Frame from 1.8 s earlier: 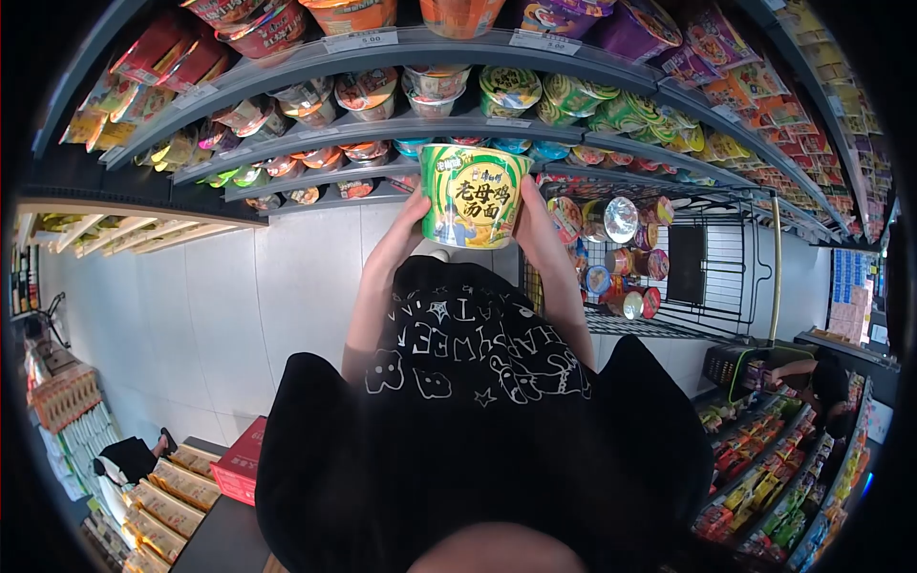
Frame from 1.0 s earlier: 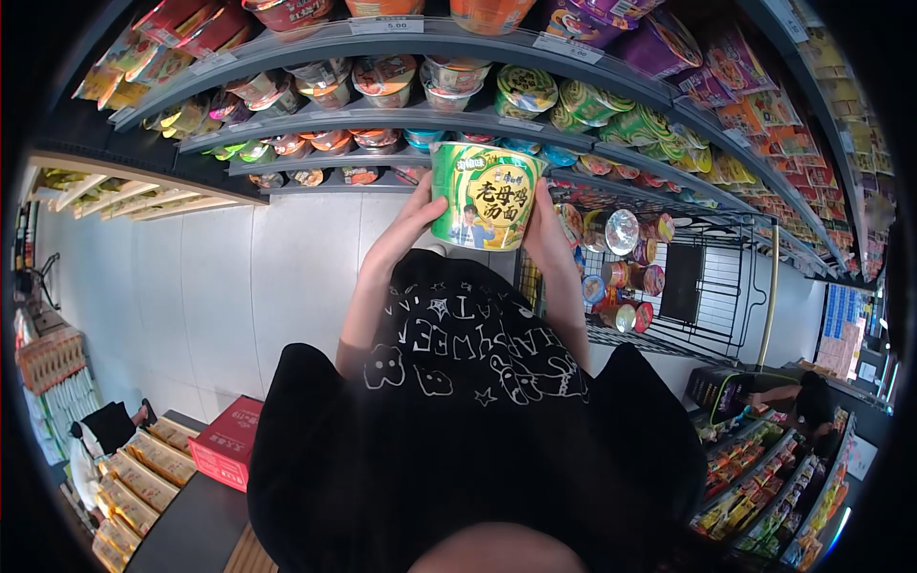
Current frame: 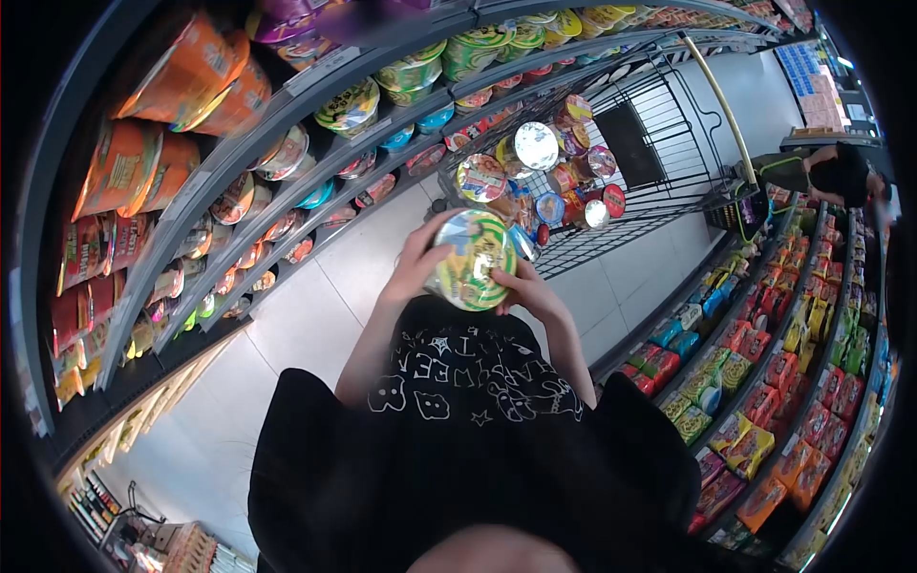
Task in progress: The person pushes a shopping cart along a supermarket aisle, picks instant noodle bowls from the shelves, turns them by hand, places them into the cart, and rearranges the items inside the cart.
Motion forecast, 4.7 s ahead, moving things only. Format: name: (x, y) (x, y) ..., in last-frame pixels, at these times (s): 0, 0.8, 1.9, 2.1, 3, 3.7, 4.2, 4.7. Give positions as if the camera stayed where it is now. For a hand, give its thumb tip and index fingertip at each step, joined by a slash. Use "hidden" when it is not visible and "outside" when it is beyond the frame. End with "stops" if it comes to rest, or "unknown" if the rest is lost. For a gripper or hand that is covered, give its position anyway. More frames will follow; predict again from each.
green chicken noodle bowl: (473, 259) (493, 172) (488, 163) stops
left hand: (452, 245)/(461, 212) (457, 272)/(452, 251) (415, 270)/(421, 269) (387, 282)/(392, 278) (288, 335)/(291, 330) (320, 297)/(327, 293) (351, 289)/(355, 285) (376, 284)/(382, 283)
right hand: (494, 271)/(488, 266) (499, 179)/(498, 182) (467, 238)/(467, 239) (468, 233)/(473, 217) unknown

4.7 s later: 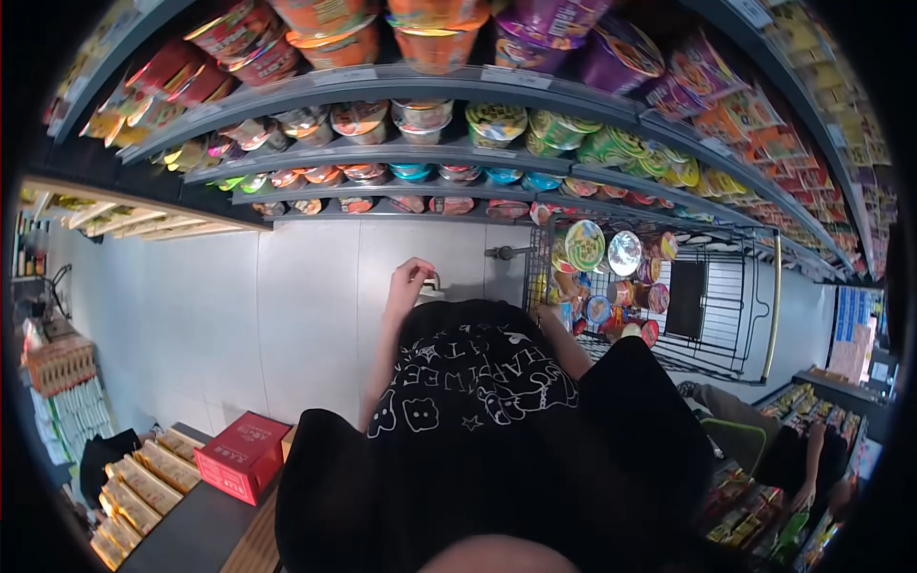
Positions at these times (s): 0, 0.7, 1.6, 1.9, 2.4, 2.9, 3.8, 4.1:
black wire shopping cart: (656, 294) (690, 300) (740, 298) (745, 296) (760, 298) (770, 295) stops
green chicken noodle bowl: (606, 143) (606, 143) (606, 143) (606, 143) (606, 143) (606, 143) (656, 175) (632, 244)
left hand: (426, 268)/(431, 270) (511, 319)/(513, 320) (615, 273)/(616, 274) (621, 269)/(622, 268) (652, 270)/(653, 269) (640, 272)/(640, 269) (640, 260)/(636, 251) (686, 280)/(657, 227)
right hand: (540, 307)/(541, 307) (587, 308)/(590, 307) (659, 311)/(661, 312) (671, 312)/(688, 310) (701, 307)/(699, 314) (706, 271)/(712, 260) (709, 195)/(706, 208) (712, 238)/(715, 252)

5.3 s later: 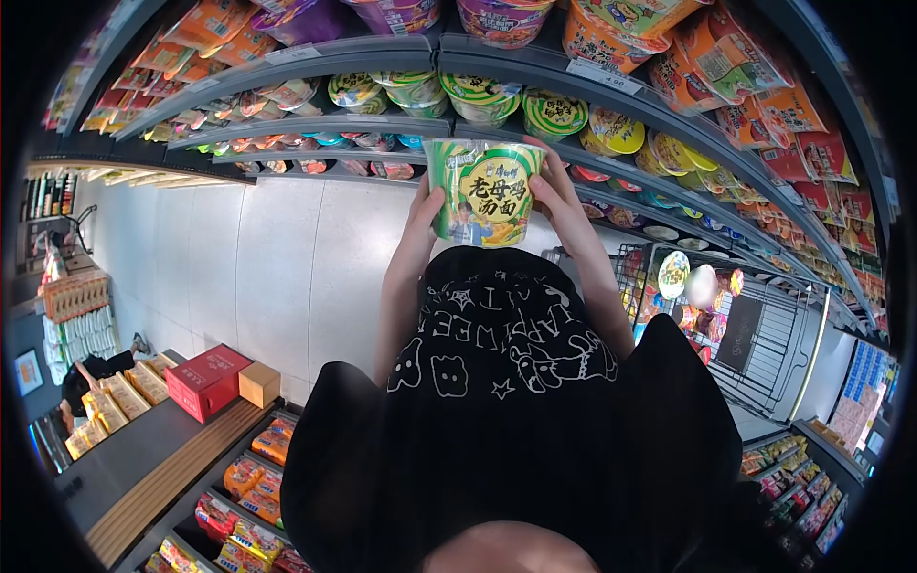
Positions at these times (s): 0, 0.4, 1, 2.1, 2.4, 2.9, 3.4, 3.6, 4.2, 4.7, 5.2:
black wire shopping cart: (724, 327) (724, 327) (724, 327) (724, 327) (724, 327) (724, 327) (724, 327) (724, 327) (724, 327) (717, 330) (727, 352)
green chicken noodle bowl: (484, 192) (481, 190) (482, 194) (343, 147) (318, 100) (352, 94) (353, 87) stops
left hand: (438, 186)/(446, 166) (437, 184)/(445, 164) (462, 202)/(433, 156) (317, 162)/(309, 158) (295, 103)/(290, 101) (312, 74)/(312, 76) (362, 100)/(359, 101) (439, 93)/(433, 87) (460, 139)/(459, 126) (466, 284)/(463, 275) (441, 331)/(437, 325)
right hand: (532, 175)/(531, 143) (530, 172)/(528, 143) (520, 187)/(540, 140) (360, 179)/(372, 122) (330, 121)/(353, 76) (429, 169)/(426, 158) (502, 90)/(510, 95) (501, 85)/(508, 88) (541, 132)/(544, 125) (617, 327)/(630, 329) (617, 324)/(624, 326)

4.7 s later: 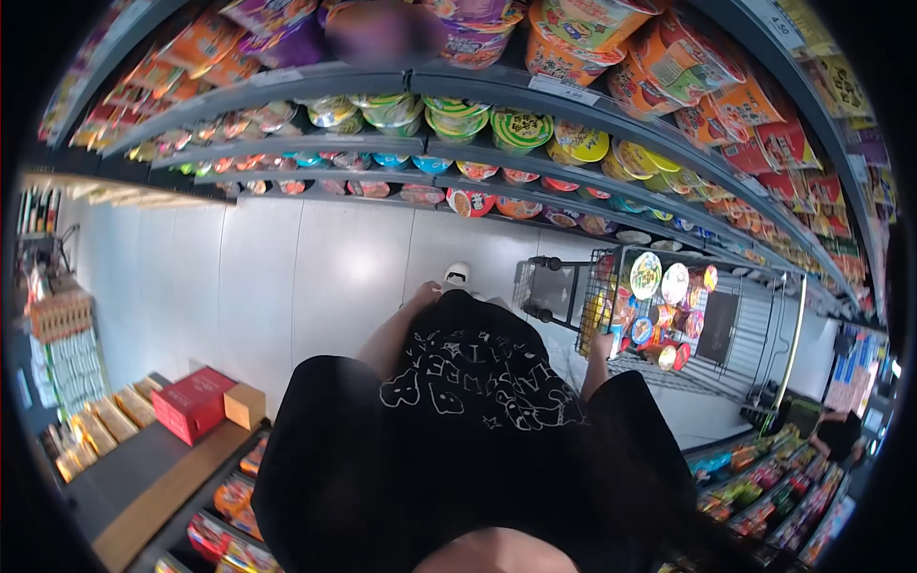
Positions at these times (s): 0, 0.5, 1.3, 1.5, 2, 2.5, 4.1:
black wire shopping cart: (691, 322) (703, 345) (661, 363) (629, 363) (571, 354) (508, 302) (301, 301)
red braised beef noodle bowl: hidden hidden (109, 105) (109, 105) (109, 105) (109, 105) (99, 169)
left hand: (444, 295)/(440, 288) (421, 343)/(417, 337) (339, 351)/(342, 348) (317, 364)/(322, 363) (312, 352)/(314, 355) (250, 311)/(254, 312) (87, 190)/(87, 163)
right hand: (593, 329)/(606, 330) (593, 326)/(601, 328) (498, 297)/(511, 286) (495, 296)/(509, 284) (477, 290)/(492, 275) (420, 254)/(434, 235) (260, 248)/(268, 241)

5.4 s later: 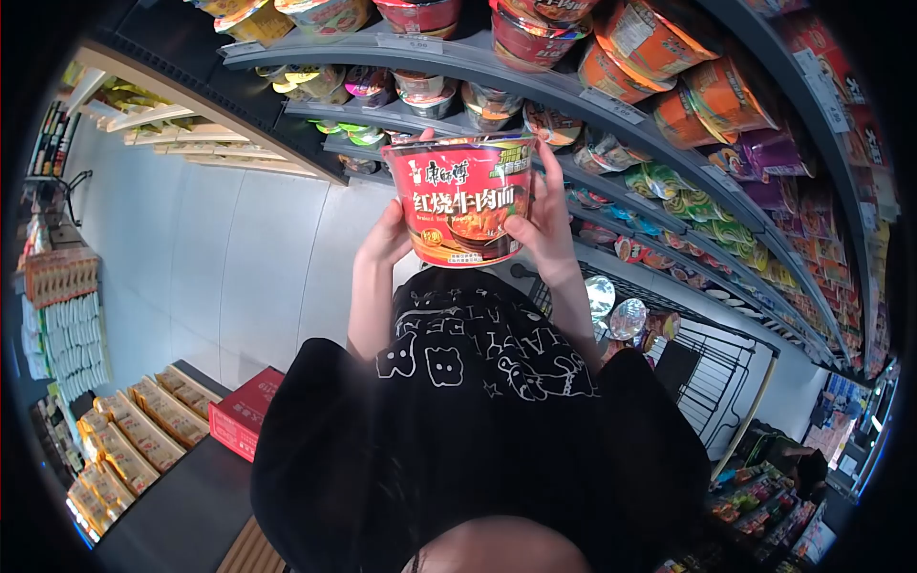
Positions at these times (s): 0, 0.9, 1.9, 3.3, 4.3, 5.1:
red braised beef noodle bowl: (464, 201) (456, 193) (436, 191) (616, 379) (653, 398) (663, 328)
noodle cup with red and yellow lid: hidden hidden hidden (679, 322) (657, 321) (617, 350)
left hand: (386, 208)/(435, 159) (370, 179)/(420, 161) (367, 158)/(420, 122) (562, 310)/(578, 294) (655, 320)/(650, 317) (603, 340)/(602, 341)
right hand: (501, 221)/(540, 141) (515, 198)/(502, 161) (494, 242)/(515, 161) (608, 382)/(603, 385) (647, 402)/(641, 404) (658, 332)/(649, 337)

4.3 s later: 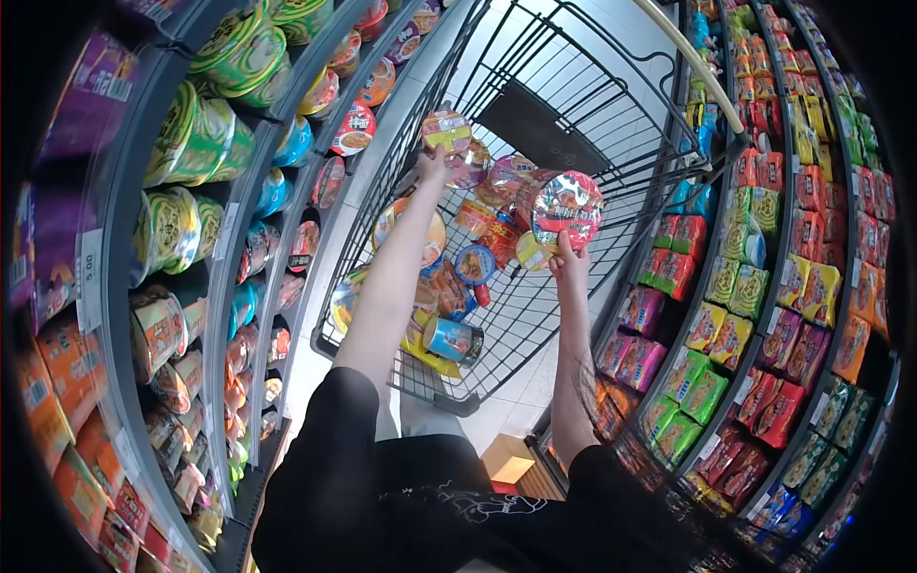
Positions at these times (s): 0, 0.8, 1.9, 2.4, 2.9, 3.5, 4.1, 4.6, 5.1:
red braised beef noodle bowl: (563, 209) (456, 136) stops
noodle cup with red and yellow lid: (446, 135) (447, 306) (432, 319) (420, 319) (416, 265) (391, 255) (423, 192) (425, 196) (416, 195)
noodle cup with clear brownish lid: (467, 165) (467, 165) (426, 188) (420, 187) (430, 198) (437, 195) (454, 211) (458, 213) (501, 236)
left hand: (441, 145)/(437, 147) (427, 325)/(432, 314) (409, 343)/(409, 329) (398, 346)/(395, 331) (393, 296)/(391, 278) (375, 283)/(370, 267) (407, 211)/(410, 203) (413, 190)/(416, 182) (398, 200)/(403, 197)
right hand: (564, 230)/(565, 233) (456, 155)/(467, 160) (443, 204)/(441, 202) (427, 202)/(430, 197) (445, 217)/(448, 222) (438, 207)/(446, 214) (445, 233)/(441, 230) (447, 227)/(450, 225) (483, 255)/(490, 255)

